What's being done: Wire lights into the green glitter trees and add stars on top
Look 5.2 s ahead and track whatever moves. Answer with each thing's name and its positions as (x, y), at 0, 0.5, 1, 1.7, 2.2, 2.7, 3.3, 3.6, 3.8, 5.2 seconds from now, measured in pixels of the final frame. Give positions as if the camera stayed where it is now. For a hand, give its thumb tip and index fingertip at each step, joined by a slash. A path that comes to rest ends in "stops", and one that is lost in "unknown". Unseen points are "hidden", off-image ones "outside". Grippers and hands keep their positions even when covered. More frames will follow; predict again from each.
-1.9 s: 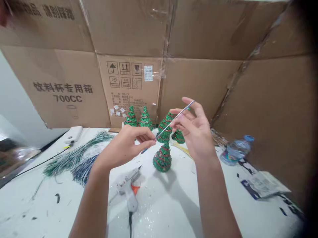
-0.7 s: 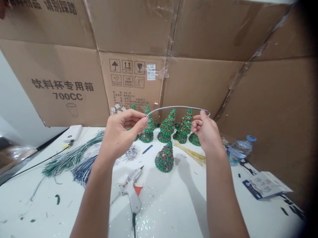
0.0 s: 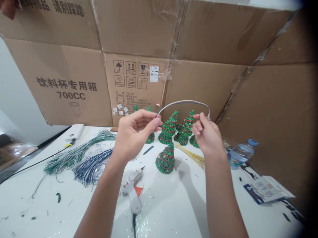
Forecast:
clear star light on blue-white wire: (185, 101) (166, 85) (125, 106) (114, 111) (126, 102) (129, 156) (117, 117) (119, 107) (116, 115) (90, 128)
left hand: (162, 120)/(160, 120) (142, 103)/(139, 103) (131, 96)/(125, 98) (116, 96)/(119, 93) (135, 120)/(156, 124) (106, 110)/(95, 101) (84, 91)/(65, 80) (79, 92)/(61, 79) (75, 92)/(59, 79) (87, 94)/(81, 81)
right hand: (199, 110)/(195, 117) (194, 112)/(195, 120) (199, 111)/(201, 125) (183, 113)/(182, 124) (136, 152)/(140, 136) (132, 148)/(126, 167) (141, 154)/(144, 157) (146, 145)/(142, 147) (147, 140)/(146, 147) (175, 125)/(174, 124)

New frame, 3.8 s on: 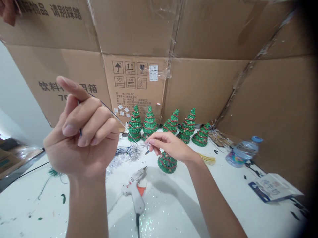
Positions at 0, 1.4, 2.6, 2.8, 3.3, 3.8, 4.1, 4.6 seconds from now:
clear star light on blue-white wire: (115, 116) (89, 129) (88, 97) stops
left hand: (74, 94)/(55, 81) (86, 96)/(78, 82) (96, 99)/(89, 87) stops
right hand: (148, 140)/(147, 146) (176, 123)/(175, 123) (186, 123)/(186, 121) (185, 123)/(187, 120) (185, 124)/(190, 119) (188, 117)/(189, 119) (189, 118)/(189, 117) (185, 123)/(190, 115)

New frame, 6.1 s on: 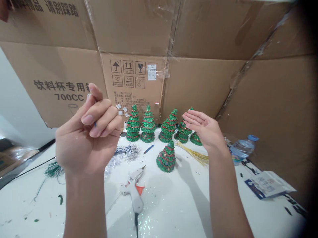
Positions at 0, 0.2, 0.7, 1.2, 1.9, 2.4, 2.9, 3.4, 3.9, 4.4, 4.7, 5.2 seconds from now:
clear star light on blue-white wire: (88, 96) (88, 96) (90, 96) (96, 98) (108, 99) (116, 110) (118, 117) (127, 120) (120, 125) (121, 130) (121, 132) (121, 135)
green glitter Christmas tree: (166, 157) (166, 157) (166, 157) (166, 158) (164, 142) (166, 133) (168, 131) (168, 129) (167, 127) (168, 126) (169, 125) (168, 131)
left hand: (95, 99)/(87, 85) (94, 99)/(89, 87) (98, 98)/(92, 88) (105, 96)/(101, 92) (121, 98)/(131, 99) (149, 113)/(152, 110) (162, 125)/(166, 121) (168, 135)/(173, 134) (166, 135)/(175, 134) (169, 141)/(176, 140) (169, 133)/(177, 133) (164, 127)/(176, 115)
right hand: (184, 124)/(189, 113) (184, 120)/(187, 114) (190, 113)/(183, 124) (170, 158)/(164, 146) (166, 140)/(164, 134) (154, 135)/(163, 126) (153, 137)/(161, 125) (154, 137)/(160, 122) (153, 138)/(159, 123) (157, 136)/(162, 124) (157, 133)/(163, 124) (153, 133)/(162, 124)

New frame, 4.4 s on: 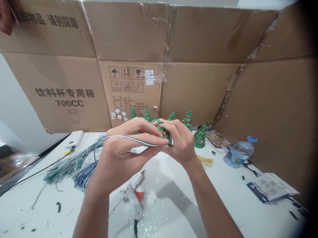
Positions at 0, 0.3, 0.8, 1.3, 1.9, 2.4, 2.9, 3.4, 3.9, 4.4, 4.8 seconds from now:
clear star light on blue-white wire: (117, 136) (117, 139) (117, 141) (117, 171) (119, 170) (118, 170) stops
green glitter Christmas tree: (162, 131) (164, 130) (165, 136) (163, 134) (165, 133) (164, 134) (167, 133) (167, 134) (169, 133) (168, 134) (166, 134)
left hand: (164, 145)/(170, 145) (163, 138)/(172, 138) (159, 132)/(170, 121) (155, 130)/(160, 137) (165, 139)/(163, 141) (159, 133)/(156, 140) (163, 139)/(164, 142) (163, 137)/(159, 134) (165, 144)/(167, 137) (162, 140)/(172, 128) (156, 128)/(163, 118)

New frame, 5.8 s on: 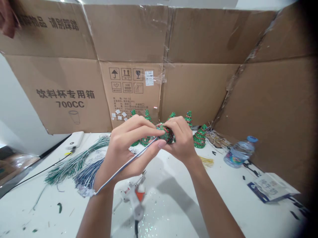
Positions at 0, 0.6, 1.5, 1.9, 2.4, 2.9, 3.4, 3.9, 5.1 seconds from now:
clear star light on blue-white wire: (121, 169) (121, 177) (142, 166) (152, 162) (153, 165) (152, 162) (152, 165) (149, 166) (147, 146)
left hand: (164, 140)/(166, 136) (167, 138)/(160, 138) (165, 137)/(162, 138) (163, 135)/(161, 134) (161, 137)/(160, 135) (160, 135)/(160, 134) (160, 134)/(160, 135) (160, 134)/(159, 136) (165, 141)/(158, 136)

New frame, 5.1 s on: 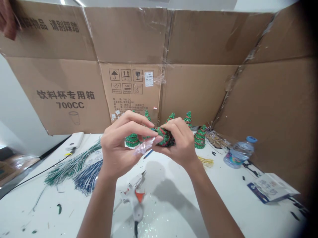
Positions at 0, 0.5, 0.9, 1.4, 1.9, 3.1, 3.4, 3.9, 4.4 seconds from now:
clear star light on blue-white wire: (146, 146) (144, 137) (147, 139) (146, 136) (146, 134) (131, 120) (82, 137) (93, 167) (101, 188)
green glitter Christmas tree: (164, 137) (164, 137) (165, 136) (164, 137) (163, 136) (139, 136) (87, 156) (66, 165) (76, 170)
white hot glue gun with orange trigger: (132, 194) (132, 194) (132, 194) (132, 194) (132, 194) (132, 194) (132, 194) (132, 192) (145, 187)
left hand: (164, 141)/(157, 137) (161, 136)/(158, 135) (166, 145)/(159, 125) (160, 135)/(154, 134) (159, 134)/(151, 134) (150, 134)/(145, 125) (100, 145)/(92, 138) (87, 174)/(90, 164) (91, 178)/(98, 171)
right hand: (151, 139)/(161, 133) (152, 138)/(162, 134) (153, 136)/(162, 133) (153, 137)/(162, 134) (154, 135)/(163, 134) (144, 142)/(155, 122) (133, 171)/(144, 177) (134, 202)/(137, 198) (142, 188)/(136, 193)

